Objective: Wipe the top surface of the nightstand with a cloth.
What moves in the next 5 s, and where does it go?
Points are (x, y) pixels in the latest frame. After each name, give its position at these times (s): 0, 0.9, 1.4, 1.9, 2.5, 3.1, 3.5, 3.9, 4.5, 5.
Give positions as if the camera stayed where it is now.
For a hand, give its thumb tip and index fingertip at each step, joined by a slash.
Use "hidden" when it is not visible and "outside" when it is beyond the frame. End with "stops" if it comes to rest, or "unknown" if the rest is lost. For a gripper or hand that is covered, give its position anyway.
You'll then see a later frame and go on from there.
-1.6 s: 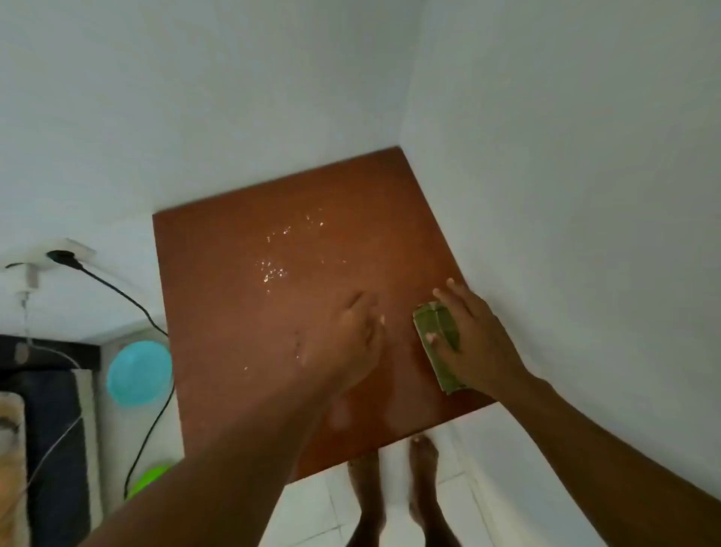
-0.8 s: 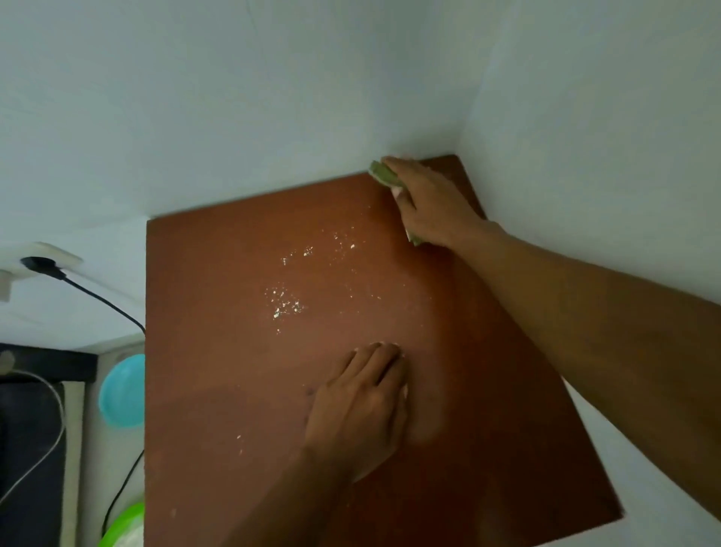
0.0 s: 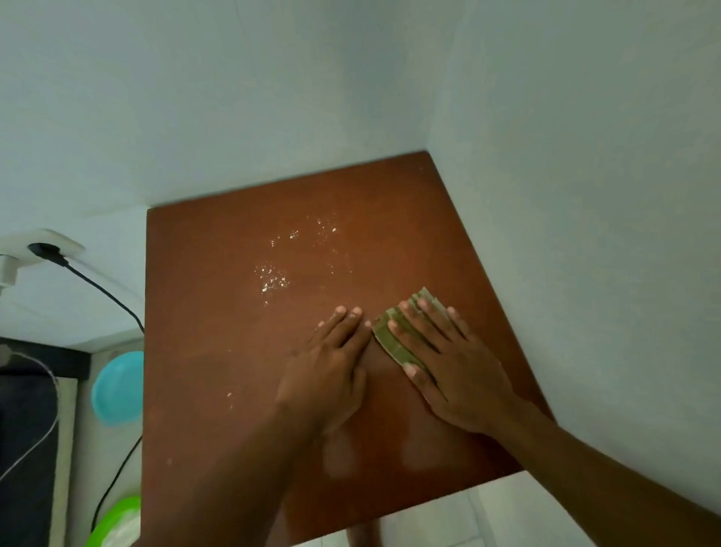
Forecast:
green folded cloth: (412, 333) (361, 231) (346, 198) (381, 364) (328, 363) (292, 227) (292, 333) (293, 473) (242, 256) (222, 301)
left hand: (360, 360)/(368, 319) (288, 337)/(292, 301) (302, 352)/(310, 317) (300, 343)/(309, 301) (245, 376)/(247, 332) (233, 366)/(242, 317) (225, 370)/(241, 317) (219, 366)/(241, 317) (168, 375)/(180, 328) (151, 381)/(183, 329)
right hand: (410, 359)/(398, 315) (378, 221)/(359, 205) (319, 216)/(311, 190) (358, 392)/(332, 357) (335, 351)/(310, 338) (287, 236)/(276, 207) (286, 353)/(272, 311) (306, 496)/(272, 470) (242, 257)/(239, 240) (219, 315)/(220, 275)

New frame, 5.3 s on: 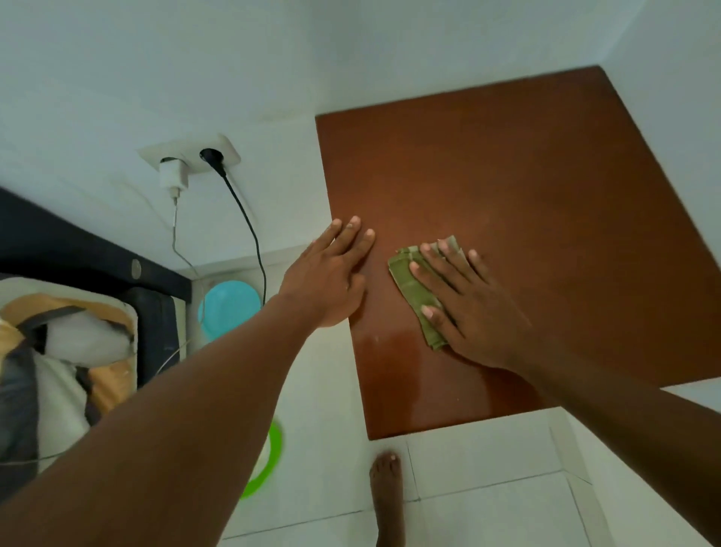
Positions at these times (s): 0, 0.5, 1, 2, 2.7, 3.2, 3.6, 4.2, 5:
green folded cloth: (426, 288) (462, 415) (376, 165) (394, 413) (486, 196) (416, 316) (394, 448) (346, 168) (358, 257)
left hand: (361, 268)/(369, 227) (383, 274)/(368, 233) (347, 261)/(346, 206) (349, 241)/(344, 205) (362, 286)/(351, 232) (353, 278)/(351, 230) (364, 283)/(350, 234) (335, 288)/(333, 236) (344, 289)/(335, 235)
right hand: (429, 303)/(417, 260) (480, 435)/(456, 400) (382, 167)/(378, 143) (410, 428)/(381, 399) (458, 201)/(468, 171) (408, 343)/(387, 309) (403, 432)/(381, 418) (333, 158)/(337, 133) (355, 264)/(356, 225)

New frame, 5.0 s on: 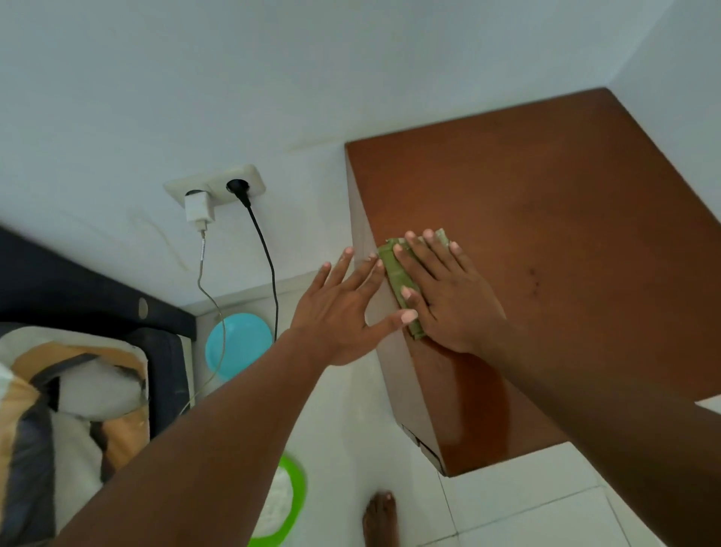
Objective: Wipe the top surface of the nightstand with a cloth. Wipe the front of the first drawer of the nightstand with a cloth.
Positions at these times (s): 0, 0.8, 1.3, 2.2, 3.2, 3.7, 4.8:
green folded cloth: (410, 279) (471, 423) (607, 443) (399, 234) (495, 467) (530, 421) (565, 489)
left hand: (409, 312)/(383, 258) (442, 348)/(419, 304) (468, 416)/(437, 354) (406, 383)/(401, 327) (395, 391)/(399, 328) (463, 474)/(463, 401) (466, 459)/(475, 398)
right hand: (409, 286)/(404, 246) (477, 439)/(456, 397) (637, 464)/(597, 414) (386, 257)/(372, 221) (512, 498)/(473, 476) (550, 447)/(535, 410) (563, 508)/(567, 468)

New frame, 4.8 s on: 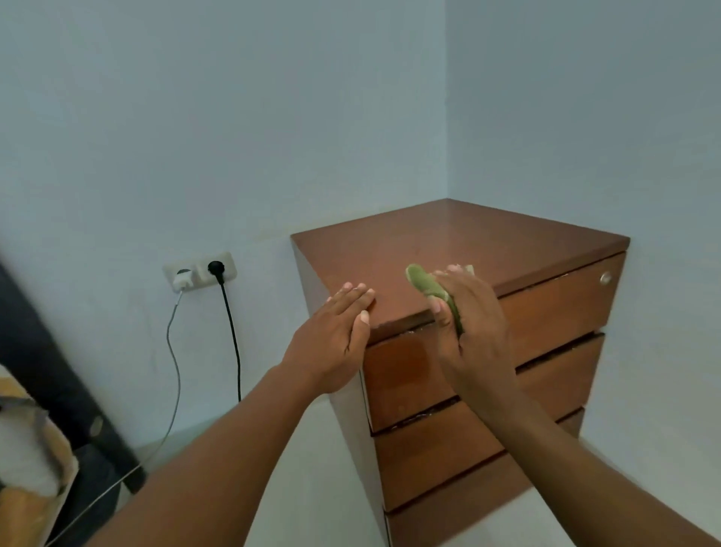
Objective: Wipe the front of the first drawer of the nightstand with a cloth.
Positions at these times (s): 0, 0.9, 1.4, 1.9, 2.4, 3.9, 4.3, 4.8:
green folded cloth: (435, 293) (446, 297) (427, 310) (449, 360) (459, 357) (435, 365) (418, 382) (428, 388)
wooden drawer with silver lock: (518, 328) (518, 328) (518, 328) (518, 328) (518, 328) (531, 350) (524, 355) (532, 366)
left hand: (363, 312)/(370, 287) (365, 315)/(369, 294) (362, 312)/(368, 292) (357, 313)/(359, 284) (373, 379)/(365, 336) (400, 403)/(383, 350) (394, 400)/(383, 350) (411, 394)/(401, 355)
right hand: (435, 301)/(432, 282) (457, 287)/(448, 275) (432, 289)/(425, 288) (445, 342)/(430, 330) (472, 347)/(463, 326) (448, 362)/(440, 329) (415, 375)/(412, 333) (427, 373)/(422, 343)

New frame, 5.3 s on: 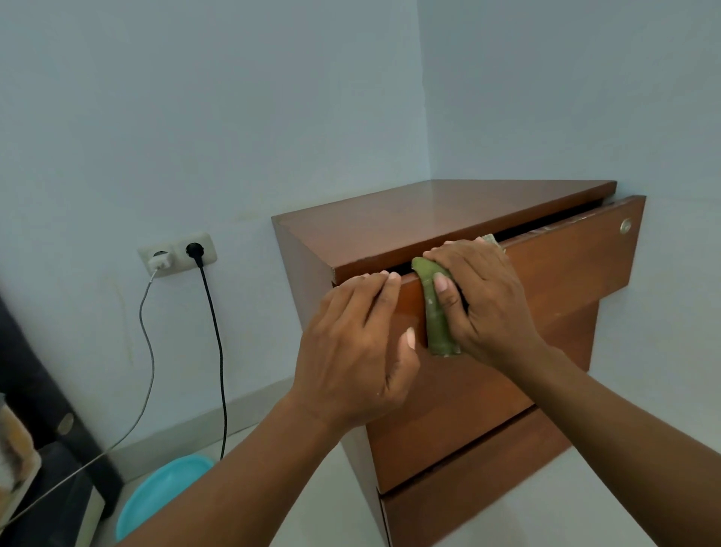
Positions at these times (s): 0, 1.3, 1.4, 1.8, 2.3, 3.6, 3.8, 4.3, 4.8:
green folded cloth: (439, 302) (608, 223) (618, 224) (493, 234) (463, 277) (583, 223) (597, 223) (501, 282) (403, 294)
wooden drawer with silver lock: (525, 291) (505, 285) (505, 285) (505, 285) (505, 285) (491, 280) (499, 282) (492, 283) (492, 283)
left hand: (407, 327)/(389, 279) (559, 249)/(530, 220) (550, 242)/(524, 219) (421, 237)/(419, 214) (431, 255)/(432, 221) (486, 264)/(497, 217) (495, 271)/(501, 225) (450, 253)/(438, 212) (406, 252)/(413, 221)
right hand: (439, 274)/(430, 256) (620, 197)/(598, 203) (664, 190)/(637, 190) (505, 189)/(505, 192) (461, 252)/(448, 249) (585, 220)/(588, 206) (619, 206)/(603, 205) (534, 266)/(529, 253) (391, 299)/(423, 267)

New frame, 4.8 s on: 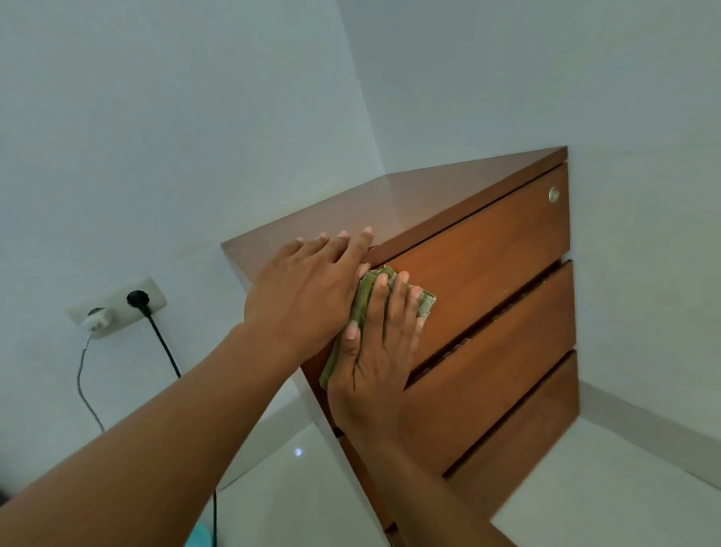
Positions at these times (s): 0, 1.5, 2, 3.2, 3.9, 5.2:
green folded cloth: (370, 314) (360, 343) (526, 241) (423, 318) (421, 316) (430, 325)
plain wooden drawer: (473, 381) (473, 381) (473, 381) (473, 381) (473, 381) (535, 429)
left hand: (362, 265)/(366, 227) (346, 317)/(367, 270) (445, 308)/(477, 261) (403, 491)/(382, 425) (418, 460)/(370, 412) (417, 441)/(367, 390)
right hand: (356, 322)/(386, 277) (355, 343)/(392, 308) (536, 234)/(561, 222) (408, 342)/(418, 292) (402, 340)/(416, 290) (440, 311)/(431, 296)

